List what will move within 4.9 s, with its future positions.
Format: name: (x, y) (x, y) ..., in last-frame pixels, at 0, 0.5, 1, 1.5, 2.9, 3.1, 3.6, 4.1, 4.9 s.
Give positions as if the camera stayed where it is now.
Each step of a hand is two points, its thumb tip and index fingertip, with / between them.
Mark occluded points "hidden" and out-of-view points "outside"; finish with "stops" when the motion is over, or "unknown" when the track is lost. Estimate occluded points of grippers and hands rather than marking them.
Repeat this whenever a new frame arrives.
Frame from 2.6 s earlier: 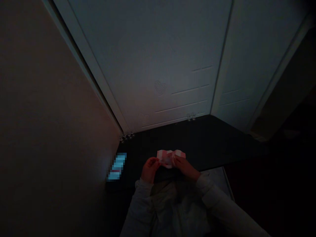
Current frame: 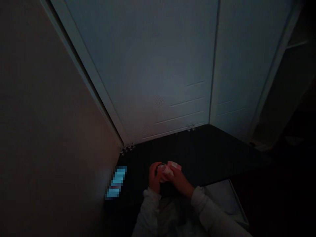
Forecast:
pink and white striped cloth: (168, 170) (169, 171) (168, 177) (167, 177) (165, 177) (166, 176) (166, 180) (166, 179) (165, 183)
small shiny trinket: (161, 168) (162, 168) (160, 168) (159, 167) (158, 168) (157, 168) (158, 171) stops
left hand: (161, 169)/(161, 164) (165, 171)/(166, 169) (168, 174)/(166, 170) (165, 171)/(165, 172) (162, 169)/(165, 172) (163, 170)/(165, 173) (162, 172)/(164, 174) (163, 173)/(164, 176) (162, 174)/(164, 177)

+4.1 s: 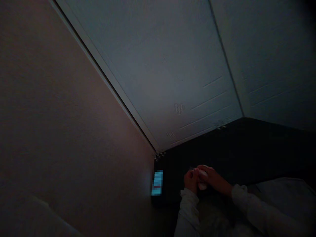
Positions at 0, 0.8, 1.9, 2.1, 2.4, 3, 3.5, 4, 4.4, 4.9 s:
left hand: (197, 171)/(200, 174) (196, 172)/(200, 176) (197, 173)/(199, 173) (197, 173)/(200, 173) (197, 173)/(200, 174) (193, 168)/(196, 170) (195, 169)/(197, 169) (193, 169)/(193, 168) (190, 168)/(191, 168) (189, 168)/(190, 167)

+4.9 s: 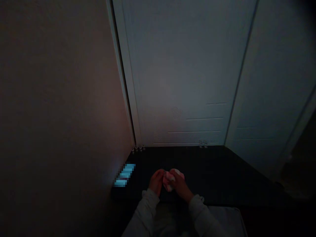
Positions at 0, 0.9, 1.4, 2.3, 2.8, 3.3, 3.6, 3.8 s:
small shiny trinket: hidden (161, 174) (160, 172) (156, 174) (162, 181) hidden hidden hidden
left hand: (162, 172)/(164, 171) (159, 171)/(160, 171) (158, 170)/(159, 171) (151, 169)/(154, 171) (163, 173)/(161, 175) (165, 175)/(166, 172) stops
right hand: (170, 178)/(168, 177) (171, 179)/(167, 176) (171, 180)/(167, 177) (176, 175)/(171, 173) (177, 172)/(173, 168) (174, 174)/(171, 168) unknown

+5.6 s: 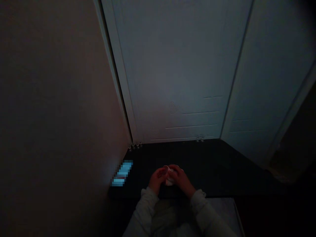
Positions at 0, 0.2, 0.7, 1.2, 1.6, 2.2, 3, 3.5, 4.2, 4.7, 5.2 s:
left hand: (168, 175)/(166, 169) (167, 175)/(166, 168) (166, 175)/(166, 169) (162, 172)/(161, 167) (162, 171)/(162, 168) (164, 172)/(164, 170) (165, 174)/(164, 168) stops
right hand: (170, 171)/(168, 169) (170, 171)/(168, 169) (170, 171)/(169, 172) (174, 168)/(171, 168) (175, 167)/(172, 168) (172, 169)/(169, 168) (173, 169)/(170, 171) (173, 169)/(170, 172) (171, 173)/(169, 171) (170, 174)/(168, 171) unknown

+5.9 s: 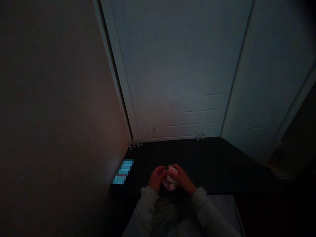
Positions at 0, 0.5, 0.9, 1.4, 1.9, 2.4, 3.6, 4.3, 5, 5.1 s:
right hand: (170, 172)/(169, 169) (170, 174)/(168, 169) (170, 171)/(168, 170) (171, 169)/(169, 169) (171, 170)/(170, 168) (171, 171)/(170, 166) (172, 169)/(170, 168) (174, 166)/(170, 167) stops

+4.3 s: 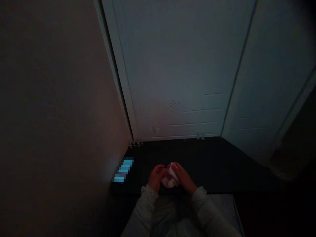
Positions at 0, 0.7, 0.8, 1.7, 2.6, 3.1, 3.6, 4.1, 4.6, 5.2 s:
right hand: (174, 165)/(170, 166) (175, 164)/(171, 165) (176, 165)/(171, 165) (173, 168)/(170, 167) (171, 171)/(169, 174) (171, 172)/(169, 174) (172, 171)/(168, 169) (174, 167)/(170, 168) (175, 165)/(170, 167) (173, 169)/(171, 168)

